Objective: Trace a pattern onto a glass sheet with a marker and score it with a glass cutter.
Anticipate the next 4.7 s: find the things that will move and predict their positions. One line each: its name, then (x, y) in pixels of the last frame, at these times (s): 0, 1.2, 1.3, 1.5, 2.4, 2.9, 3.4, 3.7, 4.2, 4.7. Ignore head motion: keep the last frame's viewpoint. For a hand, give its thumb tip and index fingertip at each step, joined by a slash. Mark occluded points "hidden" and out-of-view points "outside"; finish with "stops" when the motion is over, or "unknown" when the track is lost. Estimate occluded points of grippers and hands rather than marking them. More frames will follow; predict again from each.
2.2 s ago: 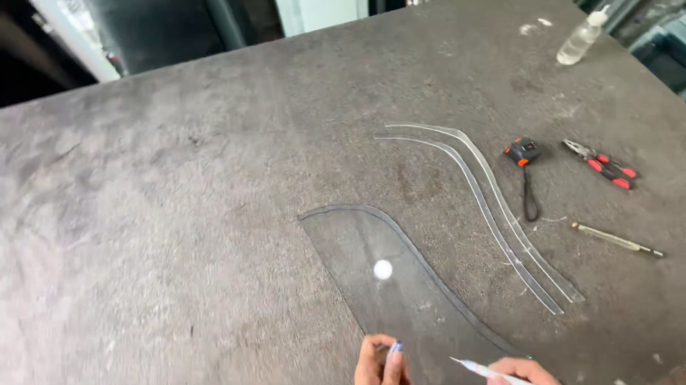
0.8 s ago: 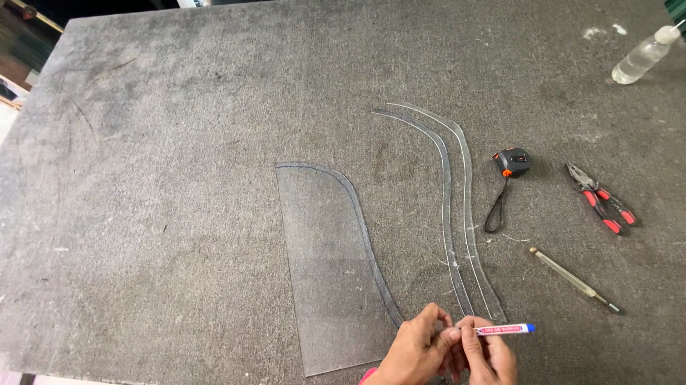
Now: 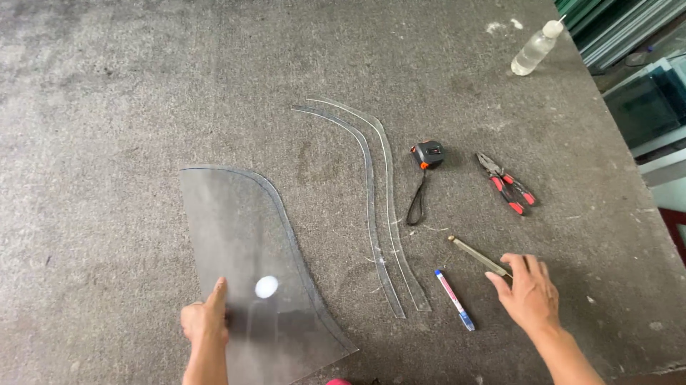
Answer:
glass sheet with curved edge: (257, 278) (278, 232) stops
brass-tipped glass cutter: (488, 262) outside outside outside (607, 314) (574, 298) (517, 271) (468, 247) (403, 225) (300, 127)
left hand: (228, 284)/(210, 317) (469, 291)/(467, 266) (481, 287)/(481, 262) (596, 240)/(600, 209) (646, 243)/(640, 205) (665, 254)/(659, 232) (313, 343)/(307, 331) (256, 351)/(237, 336) (230, 292)/(192, 279) (240, 255)/(195, 230)
right hand: (490, 275)/(506, 264) outside/(678, 329) (677, 320)/(669, 314) outside (597, 315)/(589, 311) unknown

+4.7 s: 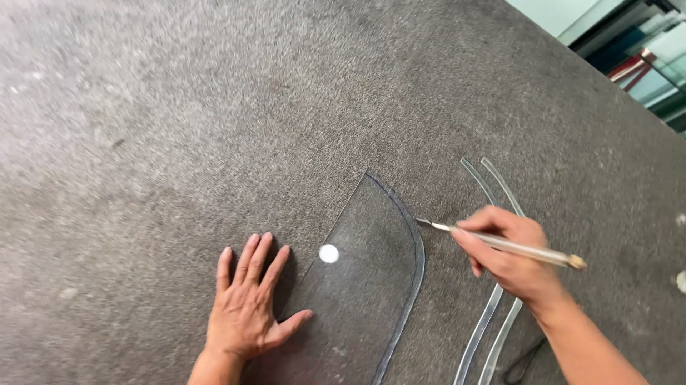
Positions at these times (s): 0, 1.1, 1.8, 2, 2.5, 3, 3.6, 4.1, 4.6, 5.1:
brass-tipped glass cutter: (504, 244) (423, 173) (421, 173) (420, 172) (418, 177) (417, 178) (423, 184) (431, 196) (435, 204) (446, 223)
right hand: (461, 238)/(462, 237) (391, 176)/(398, 176) (387, 177)/(396, 176) (386, 176)/(395, 176) (386, 178)/(397, 179) (384, 178)/(397, 180) (391, 181)/(404, 184) (397, 191)/(411, 195) (402, 197)/(413, 201) (413, 213)/(424, 218)

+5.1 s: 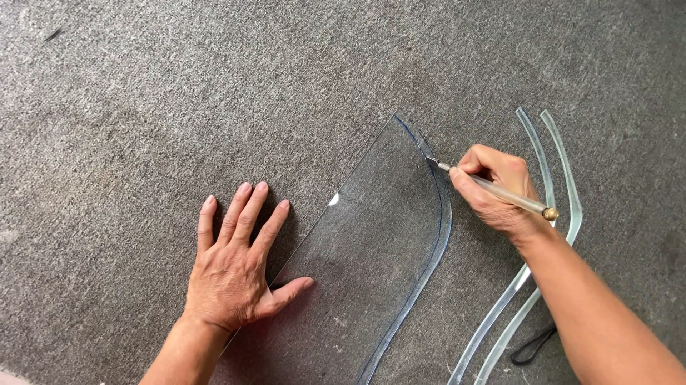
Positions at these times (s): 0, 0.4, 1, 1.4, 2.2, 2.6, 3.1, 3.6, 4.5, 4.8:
brass-tipped glass cutter: (492, 188) (496, 204) (495, 235) (492, 254) (477, 292) (470, 309) (460, 324) (442, 345) (423, 382) outside
left hand: (315, 281)/(282, 201) (311, 284)/(279, 204) (305, 280)/(279, 206) (303, 280)/(278, 205) (299, 284)/(277, 208) stops
right hand: (451, 170)/(464, 178) (456, 184)/(466, 192) (460, 210)/(470, 220) (459, 226)/(469, 240) (451, 256)/(459, 276) (446, 271)/(450, 293) (438, 285)/(439, 305) (425, 303)/(424, 322) (408, 332)/(410, 356) (401, 340)/(399, 363)

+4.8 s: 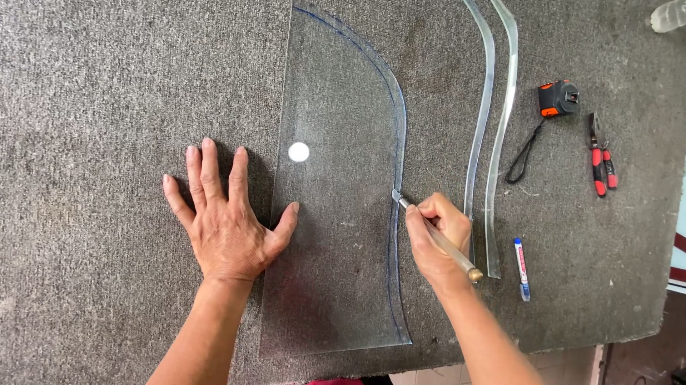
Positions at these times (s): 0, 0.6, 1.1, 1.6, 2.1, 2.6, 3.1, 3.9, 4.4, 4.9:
glass sheet with curved edge: (334, 195) (334, 195) (334, 195) (334, 195) (334, 195) (334, 195) (334, 195) (334, 195) (334, 195) (320, 208)
brass-tipped glass cutter: (438, 236) (436, 261) (435, 278) (433, 298) (434, 321) (437, 350) (440, 378) (507, 256) (530, 213) (533, 214)
red and black pliers: (600, 155) (600, 155) (600, 155) (600, 155) (600, 155) (600, 155) (600, 155) (600, 155) (600, 155) (582, 141)
left hand: (298, 206)/(240, 150) (296, 206)/(239, 151) (296, 207)/(239, 151) (295, 207)/(239, 152) (294, 207)/(238, 152) (295, 204)/(238, 151) (295, 205)/(239, 152) (275, 331)/(255, 319) unknown
right hand: (410, 208)/(416, 224) (408, 229)/(416, 246) (406, 245)/(414, 263) (406, 263)/(414, 281) (406, 284)/(418, 301) (407, 310)/(423, 328) (411, 339)/(428, 354) (462, 335)/(467, 339) (528, 219)/(534, 209) (562, 174)/(578, 154)

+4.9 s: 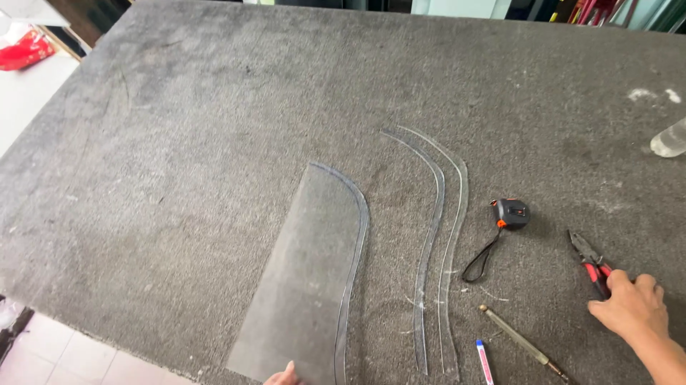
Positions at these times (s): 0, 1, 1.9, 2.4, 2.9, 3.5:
glass sheet with curved edge: (305, 283) (286, 300) (280, 298) stops
red and black pliers: (595, 267) outside outside outside stops
left hand: (286, 374)/(292, 371) (301, 369)/(305, 376) stops
right hand: (593, 306)/(611, 286) outside outside outside stops

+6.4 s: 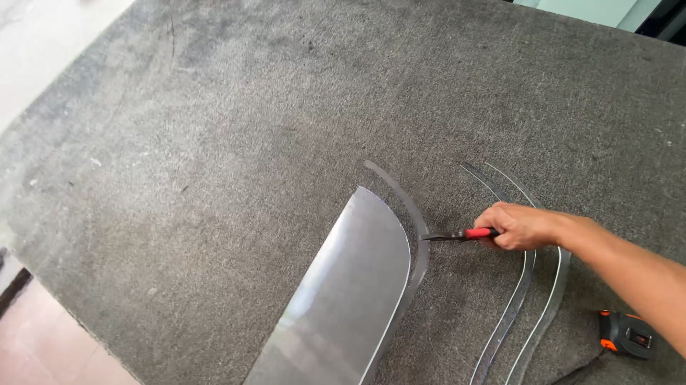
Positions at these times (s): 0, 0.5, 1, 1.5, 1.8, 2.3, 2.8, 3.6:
red and black pliers: (467, 234) (520, 244) outside outside outside outside outside outside
curved glass strip: (416, 276) (455, 296) (448, 317) (441, 339) (451, 338) (463, 330) stops
right hand: (494, 243)/(497, 244) (555, 253)/(556, 250) outside outside outside outside outside outside

